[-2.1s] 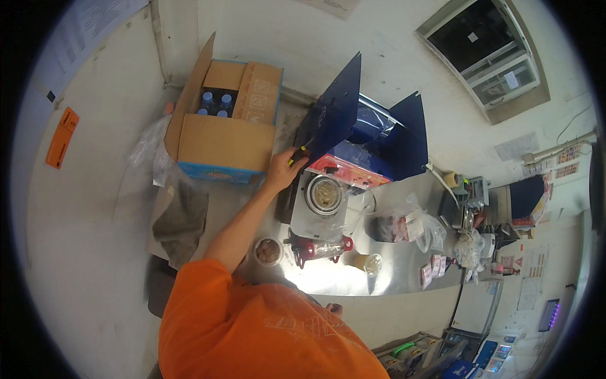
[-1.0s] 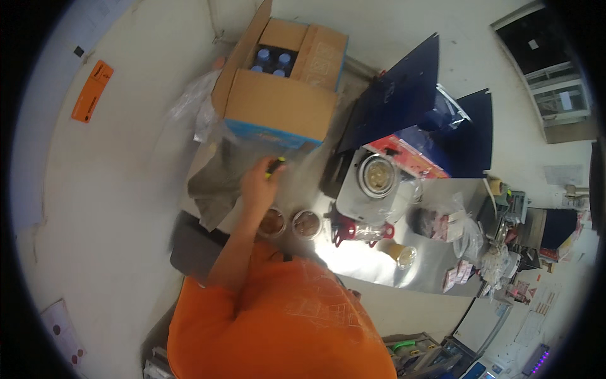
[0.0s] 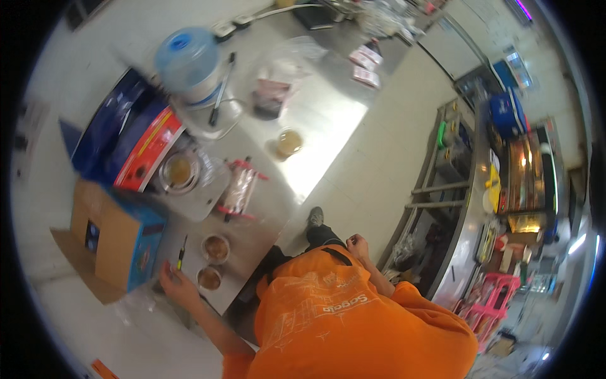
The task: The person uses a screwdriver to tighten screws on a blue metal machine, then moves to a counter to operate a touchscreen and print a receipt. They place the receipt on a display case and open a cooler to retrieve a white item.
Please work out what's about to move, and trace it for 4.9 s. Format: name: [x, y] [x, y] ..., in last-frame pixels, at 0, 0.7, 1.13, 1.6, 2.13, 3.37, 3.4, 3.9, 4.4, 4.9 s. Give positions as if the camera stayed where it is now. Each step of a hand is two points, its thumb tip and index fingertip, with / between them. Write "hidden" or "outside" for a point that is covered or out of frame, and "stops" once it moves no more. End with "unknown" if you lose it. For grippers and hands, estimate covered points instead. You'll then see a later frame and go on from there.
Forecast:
left hand: [173, 266]/[166, 260] [338, 188]/[332, 187] [410, 85]/[407, 84] [420, 41]/[419, 41] [426, 65]/[421, 71] [421, 49]/[419, 52] [420, 48]/[419, 51] [421, 44]/[419, 47] [390, 12]/[386, 12] [365, 6]/[362, 11]
right hand: [348, 240]/[350, 240] [392, 178]/[390, 180] [418, 184]/[415, 187] [429, 143]/[429, 146] [434, 63]/[433, 65] [399, 17]/[394, 14] [400, 19]/[396, 17] [406, 27]/[402, 21] [400, 24]/[400, 19] [400, 21]/[401, 16]

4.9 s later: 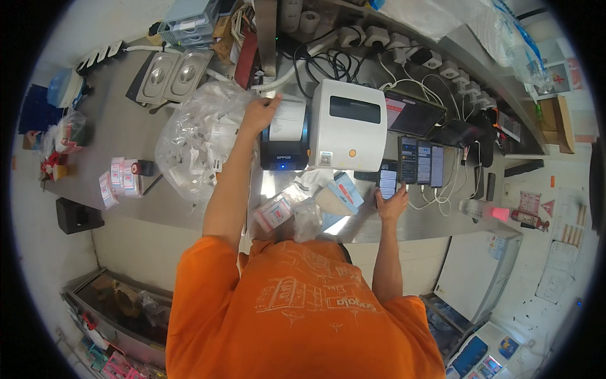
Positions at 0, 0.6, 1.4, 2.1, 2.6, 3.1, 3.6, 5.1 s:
black smartphone: [387, 179] [386, 194] [386, 194] hidden hidden hidden hidden hidden
white printed receipt: [287, 120] [348, 145] [237, 169] [218, 342] outside outside outside outside
left hand: [279, 100]/[273, 105] [255, 162]/[256, 143] [256, 170]/[245, 160] [247, 338]/[218, 335] outside outside outside outside
right hand: [380, 189]/[401, 184] [365, 158]/[371, 147] [277, 227]/[274, 224] [222, 151]/[220, 134] outside outside outside outside

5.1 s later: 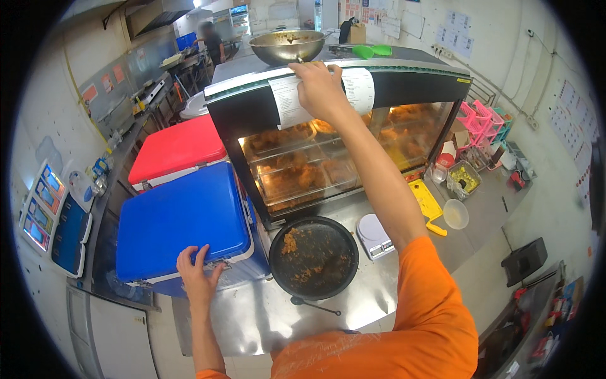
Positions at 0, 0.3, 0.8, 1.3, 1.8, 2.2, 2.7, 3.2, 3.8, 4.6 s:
blue cooler lid: [180, 224] [179, 222] [151, 170] [160, 155] [167, 150] [167, 148] [169, 153] [163, 150] [161, 154] [164, 149]
left hand: [222, 267]/[205, 248] [222, 263]/[205, 249] [149, 172]/[139, 153] [106, 156]/[101, 149] [105, 142]/[100, 133] [107, 143]/[101, 134] [111, 145]/[102, 136] [107, 148]/[99, 139] [99, 154]/[93, 145] [101, 149]/[95, 139]
right hand: [304, 81]/[294, 68] [315, 139]/[312, 127] [217, 268]/[219, 257] [212, 253]/[212, 245] [220, 258]/[220, 251] [227, 251]/[226, 244] [239, 243]/[235, 234] [235, 241]/[231, 232] [218, 243]/[217, 236] [213, 245]/[212, 239]

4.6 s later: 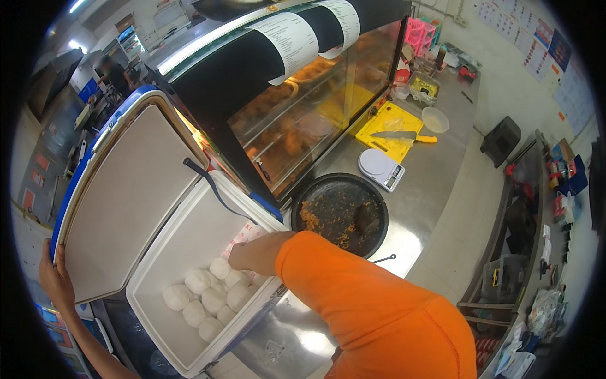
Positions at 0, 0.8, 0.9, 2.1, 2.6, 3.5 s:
blue cooler lid: [123, 197] [124, 206] stops
white paper-wrapped ball: [234, 253] [222, 267] [222, 268] [208, 264] stops
left hand: [57, 245]/[46, 239] [56, 251]/[45, 246] [56, 253]/[45, 246] [55, 255]/[44, 250] [56, 260]/[46, 255] [60, 257]/[47, 252]
right hand: [229, 268]/[225, 263] [236, 271]/[232, 266] [235, 271]/[231, 266] [213, 268]/[210, 263] [217, 270]/[213, 264] [220, 266]/[212, 259]

